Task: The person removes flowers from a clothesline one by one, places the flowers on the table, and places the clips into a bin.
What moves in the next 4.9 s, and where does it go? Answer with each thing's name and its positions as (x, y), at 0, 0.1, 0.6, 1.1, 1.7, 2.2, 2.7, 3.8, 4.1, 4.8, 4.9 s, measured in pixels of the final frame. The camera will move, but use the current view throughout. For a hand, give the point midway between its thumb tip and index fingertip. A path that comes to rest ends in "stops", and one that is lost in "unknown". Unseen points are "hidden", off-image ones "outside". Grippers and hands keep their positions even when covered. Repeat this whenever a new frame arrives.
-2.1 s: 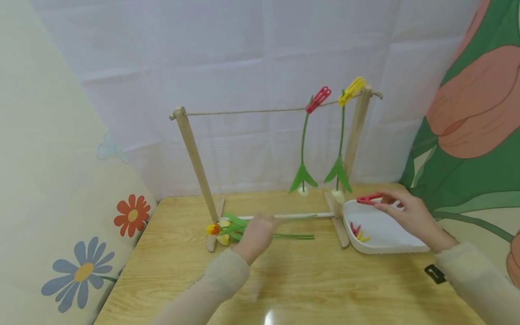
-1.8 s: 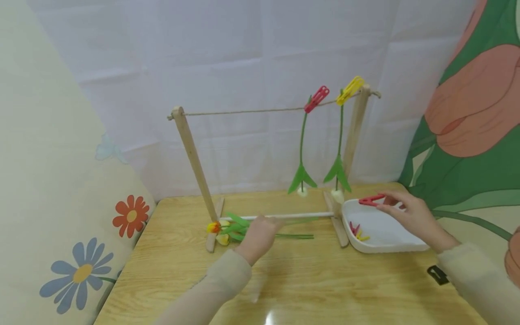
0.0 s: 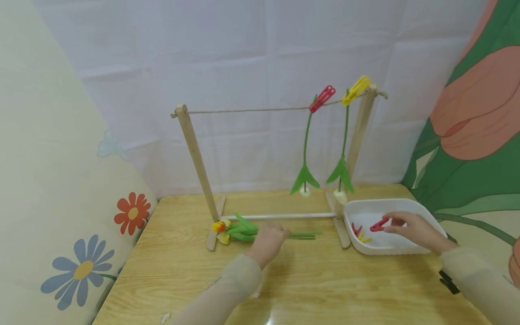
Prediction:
orange tulip: (252, 229) (253, 229) (257, 229) (255, 228) (255, 227) (255, 225) (252, 223) (248, 223) (247, 223) (238, 223) (238, 223)
red clothespin: (379, 224) (379, 226) (376, 231) (373, 230) (374, 223) (363, 214) (357, 212) (356, 217) stops
right hand: (389, 228) (388, 230) (384, 233) (380, 234) (379, 228) (370, 218) (364, 216) unknown

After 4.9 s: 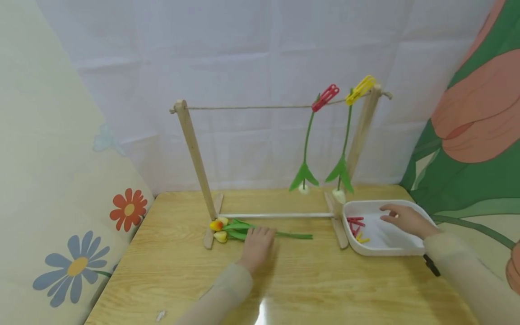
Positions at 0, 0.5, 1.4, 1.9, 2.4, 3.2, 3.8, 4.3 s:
left hand: (275, 237) (273, 234) (271, 227) (269, 218) (270, 206) (274, 191) (280, 181) unknown
right hand: (386, 216) (386, 212) (383, 205) (383, 189) (382, 170) (364, 153) (359, 144) unknown

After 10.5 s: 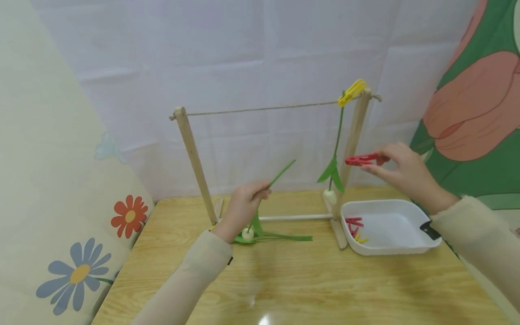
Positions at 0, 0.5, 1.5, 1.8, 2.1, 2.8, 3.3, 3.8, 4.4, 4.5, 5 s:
white tulip: (261, 193) (260, 201) (252, 219) (252, 223) (253, 224) (251, 230) (251, 235) (251, 237) stops
red clothespin: (362, 160) (363, 168) (364, 184) (365, 187) (366, 190) (365, 195) (365, 201) (368, 204) (370, 209) (371, 209) (375, 214)
left hand: (273, 190) (276, 197) (272, 217) (270, 220) (272, 222) (272, 231) (276, 236) (278, 242) (279, 245) stops
right hand: (372, 166) (372, 174) (373, 190) (374, 193) (372, 196) (372, 201) (369, 205) (374, 207) (377, 213) (377, 213) (382, 219)

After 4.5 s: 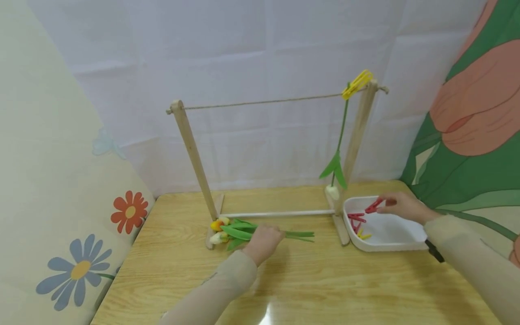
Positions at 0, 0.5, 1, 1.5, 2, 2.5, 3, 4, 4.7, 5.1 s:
red clothespin: (375, 206) (379, 211) (380, 221) (379, 229) (382, 236) (382, 240) stops
left hand: (280, 243) (280, 243) (281, 242) (280, 241) (280, 239) (279, 239) (276, 238) (270, 226) (272, 217) (278, 212)
right hand: (381, 209) (386, 216) (389, 225) (388, 231) (392, 239) (393, 243) (388, 234) (381, 213) (376, 195) (384, 174)

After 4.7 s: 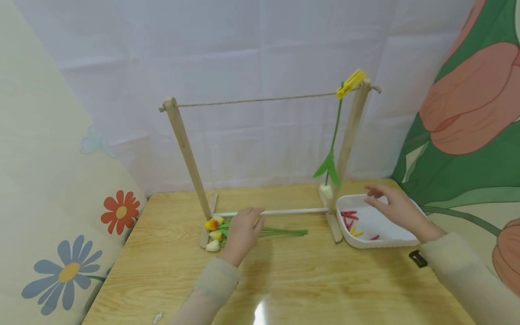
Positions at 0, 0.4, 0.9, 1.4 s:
left hand: (266, 216) (273, 210) (277, 195) (283, 186)
right hand: (369, 193) (376, 172) (381, 145) (382, 105)

